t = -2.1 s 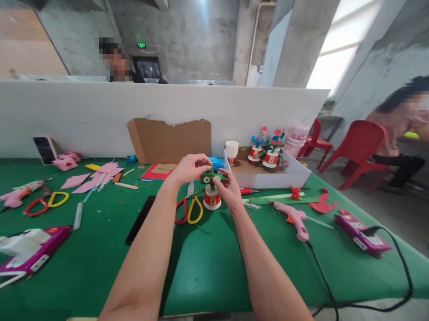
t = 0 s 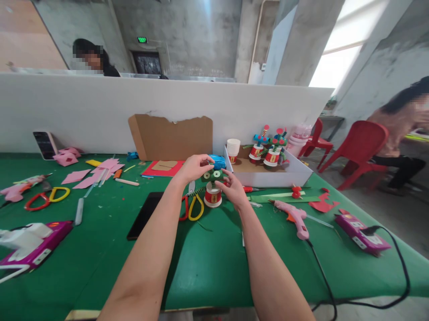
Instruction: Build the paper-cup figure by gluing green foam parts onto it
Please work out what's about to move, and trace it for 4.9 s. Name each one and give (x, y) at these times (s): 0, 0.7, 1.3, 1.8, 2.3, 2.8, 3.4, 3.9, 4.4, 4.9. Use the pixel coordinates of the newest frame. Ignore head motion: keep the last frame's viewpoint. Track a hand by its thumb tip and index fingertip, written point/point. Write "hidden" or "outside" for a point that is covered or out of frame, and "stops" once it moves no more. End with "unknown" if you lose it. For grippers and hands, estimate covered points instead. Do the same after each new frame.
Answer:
right hand: (214, 181)/(219, 170) (224, 172)/(223, 167) (230, 168)/(224, 167) (212, 179)/(216, 167) (216, 177)/(225, 171) (217, 176)/(224, 175) (213, 178)/(215, 180) stops

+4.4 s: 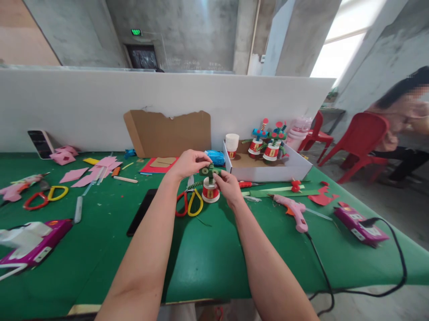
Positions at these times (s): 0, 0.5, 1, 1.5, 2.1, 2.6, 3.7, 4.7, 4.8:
left hand: (211, 163)/(212, 165) (211, 164)/(211, 167) (210, 165)/(210, 169) (210, 163)/(210, 166) (210, 159)/(209, 162) (207, 153)/(206, 155) (205, 172)/(205, 166) (203, 168)/(202, 166) (203, 167)/(202, 166)
right hand: (211, 172)/(213, 179) (212, 172)/(213, 177) (212, 173)/(213, 178) (211, 173)/(212, 178) (223, 166)/(221, 174) (226, 165)/(222, 171) (219, 173)/(224, 169) (221, 168)/(224, 169) (223, 167)/(225, 169)

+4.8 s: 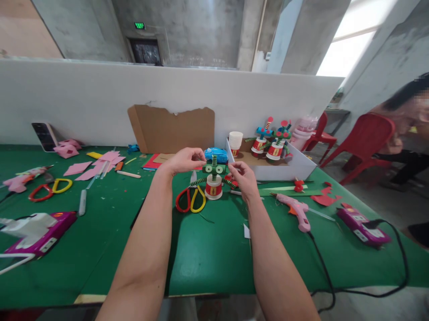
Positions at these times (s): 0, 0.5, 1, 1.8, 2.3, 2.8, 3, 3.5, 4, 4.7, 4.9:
left hand: (207, 164)/(206, 163) (203, 154)/(202, 154) (194, 213)/(197, 219) (209, 249)/(217, 257) (223, 227)/(227, 235) stops
right hand: (228, 165)/(230, 167) (244, 157)/(239, 165) (255, 180)/(246, 185) (220, 239)/(219, 250) (256, 197)/(253, 204) (290, 177)/(288, 184) (287, 178)/(287, 186) (258, 185)/(258, 191) (247, 189)/(245, 194) (244, 160)/(238, 161) (234, 158)/(230, 160)

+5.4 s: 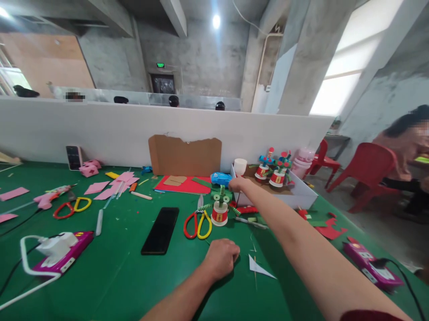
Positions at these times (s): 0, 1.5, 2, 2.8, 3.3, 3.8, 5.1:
small red foam disc: hidden hidden (240, 196) (221, 222) (225, 223) (222, 223) (225, 228)
left hand: (229, 259)/(231, 264) (230, 258)/(233, 264) (226, 253)/(230, 260) (218, 220)/(214, 222) (219, 225)/(222, 225) (225, 226)/(220, 233) (223, 228)/(224, 230)
right hand: (228, 189)/(226, 190) (227, 181)/(225, 182) (241, 199)/(245, 199) (228, 214)/(224, 223) (224, 227)/(227, 226) (225, 220)/(224, 227) (223, 223)/(224, 229)

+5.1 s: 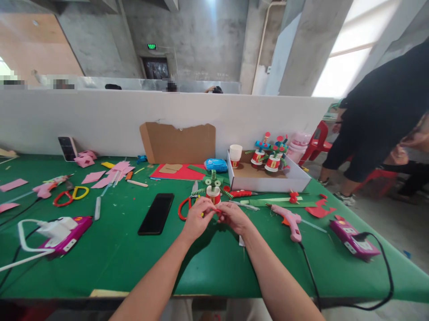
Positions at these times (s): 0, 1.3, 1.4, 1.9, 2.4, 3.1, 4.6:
pink hot glue gun: (290, 219) (290, 219) (290, 219) (292, 216) (265, 171) (236, 162) (232, 162)
right hand: (214, 205)/(217, 210) (235, 206)/(236, 212) (256, 212)/(256, 217) (294, 225)/(298, 225) (260, 179)/(263, 182) (236, 175)/(237, 175) (233, 174)/(236, 176)

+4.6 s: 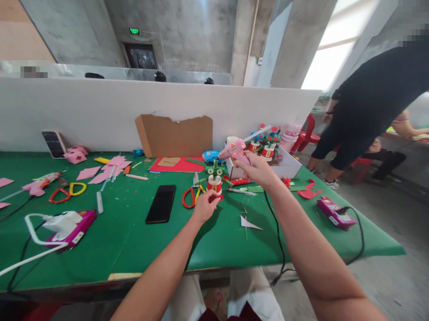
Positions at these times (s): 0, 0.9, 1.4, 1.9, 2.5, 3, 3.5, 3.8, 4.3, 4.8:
pink hot glue gun: (235, 151) (235, 150) (235, 151) (235, 150) (236, 147) (237, 148) (237, 152) (235, 152) (244, 141) (300, 155)
right hand: (237, 162)/(238, 163) (236, 162)/(238, 163) (236, 162)/(238, 163) (236, 162)/(236, 162) (238, 158)/(238, 156) (238, 160)/(238, 159) (238, 163)/(237, 163) (238, 163)/(237, 161) (243, 153)/(244, 150) (297, 158)/(290, 164)

